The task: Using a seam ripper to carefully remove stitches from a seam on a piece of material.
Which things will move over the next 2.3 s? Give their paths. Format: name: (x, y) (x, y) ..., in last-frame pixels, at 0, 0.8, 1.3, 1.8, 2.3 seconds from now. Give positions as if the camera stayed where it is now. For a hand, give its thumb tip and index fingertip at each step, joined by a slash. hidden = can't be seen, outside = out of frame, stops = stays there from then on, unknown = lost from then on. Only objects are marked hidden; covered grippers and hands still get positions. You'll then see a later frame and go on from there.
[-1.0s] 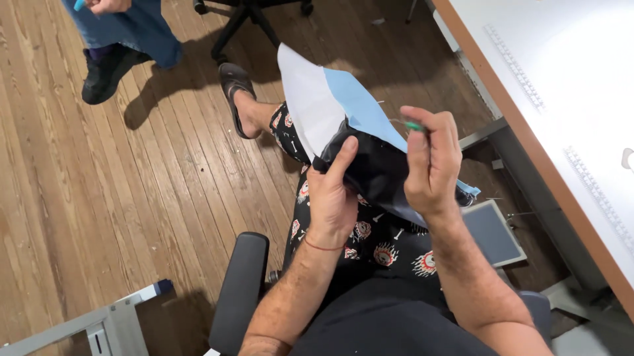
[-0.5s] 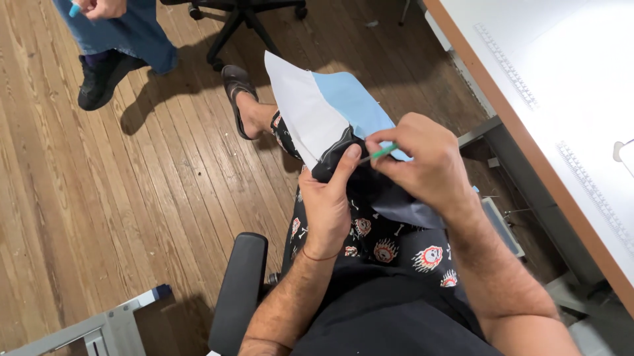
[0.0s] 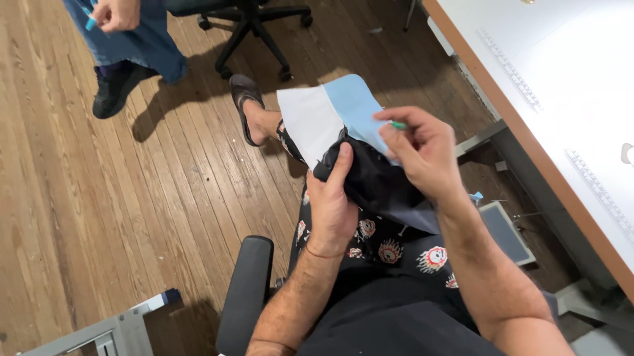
green seam ripper: (397, 125) (385, 154) (378, 148) stops
left hand: (347, 133)/(351, 140) (334, 143)/(343, 149) (341, 142)/(347, 150) (351, 142)/(352, 148) (351, 141)/(354, 144)
right hand: (384, 126)/(380, 118) (391, 161)/(397, 152) (384, 152)/(388, 144) (381, 146)/(386, 136) (380, 151)/(384, 139)

